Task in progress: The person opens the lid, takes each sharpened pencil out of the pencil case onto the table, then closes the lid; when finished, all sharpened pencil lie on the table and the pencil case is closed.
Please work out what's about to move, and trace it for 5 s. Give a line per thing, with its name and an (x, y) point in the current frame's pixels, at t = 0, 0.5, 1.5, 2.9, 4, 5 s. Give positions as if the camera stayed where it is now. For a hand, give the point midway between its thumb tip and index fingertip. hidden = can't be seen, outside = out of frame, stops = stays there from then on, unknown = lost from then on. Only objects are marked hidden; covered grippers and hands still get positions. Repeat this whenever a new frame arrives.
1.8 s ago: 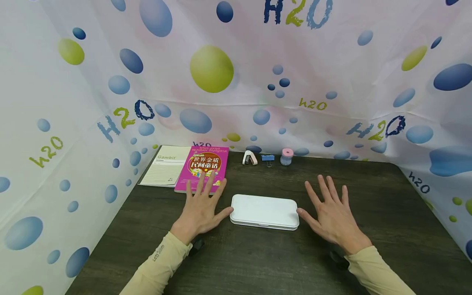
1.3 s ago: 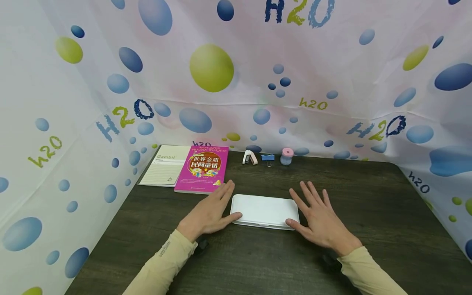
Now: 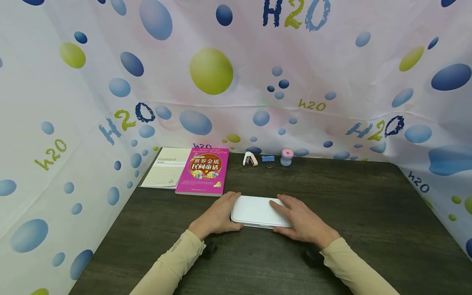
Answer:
white pencil case with hinged lid: (264, 211) (264, 212) (266, 212) (266, 203) stops
right hand: (271, 216) (274, 213) (278, 202) (291, 178) (291, 179) (293, 194)

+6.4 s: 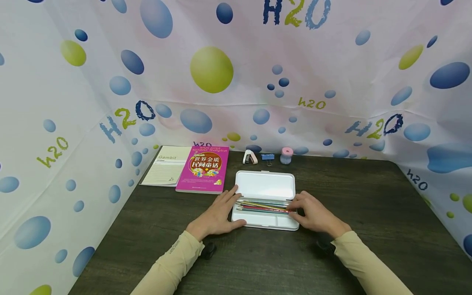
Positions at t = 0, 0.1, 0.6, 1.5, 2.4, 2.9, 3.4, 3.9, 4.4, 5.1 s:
red pencil: (266, 209) (266, 209) (266, 211) (298, 194) (339, 190) stops
right hand: (287, 213) (287, 214) (288, 215) (320, 203) (359, 207) (356, 209) (356, 204) (316, 199) (290, 204) (287, 211)

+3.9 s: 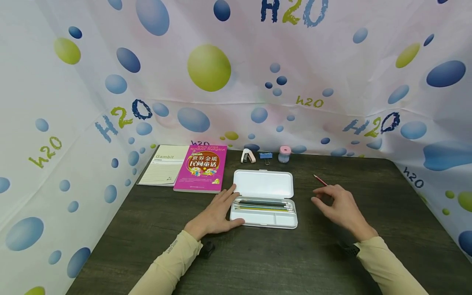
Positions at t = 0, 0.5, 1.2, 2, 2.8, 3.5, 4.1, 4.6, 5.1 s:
teal pencil: hidden hidden (264, 206) (265, 206) (267, 205) (281, 207) (313, 197) (337, 195) (335, 200)
right hand: (314, 198) (288, 203) (285, 210) (286, 214) (288, 211) (303, 211) (337, 209) (357, 212) (355, 219)

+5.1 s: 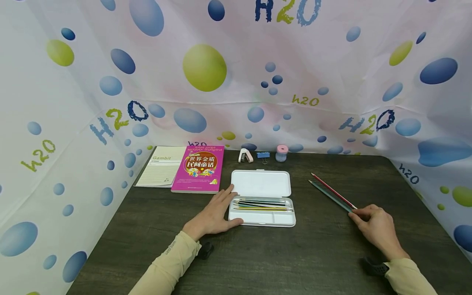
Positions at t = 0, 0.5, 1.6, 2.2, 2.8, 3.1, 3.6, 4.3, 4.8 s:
yellow pencil: (263, 209) (263, 209) (263, 209) (263, 209) (262, 209) (263, 208) (263, 209) (264, 210) (278, 207)
right hand: (352, 216) (351, 216) (316, 203) (284, 211) (282, 211) (282, 212) (282, 213) (286, 212) (297, 211)

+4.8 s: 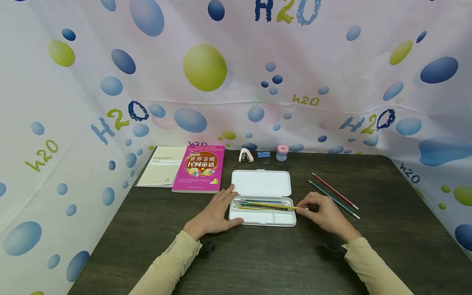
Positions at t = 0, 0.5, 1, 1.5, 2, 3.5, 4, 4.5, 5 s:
yellow pencil: (279, 206) (302, 200) (328, 197) stops
right hand: (297, 210) (325, 212) (350, 213) (347, 220) (347, 222) (283, 210) stops

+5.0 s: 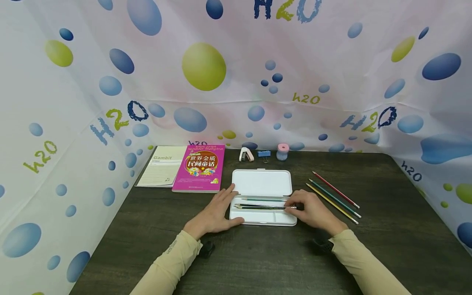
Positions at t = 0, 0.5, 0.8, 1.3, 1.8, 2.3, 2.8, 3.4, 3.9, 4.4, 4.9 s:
black patterned pencil: (265, 207) (269, 207) (275, 207) (311, 193) (327, 199) (325, 203) (323, 203) stops
right hand: (285, 210) (290, 210) (297, 211) (334, 208) (347, 214) (343, 219) (343, 220) (322, 209) (288, 206) (281, 208) (282, 211)

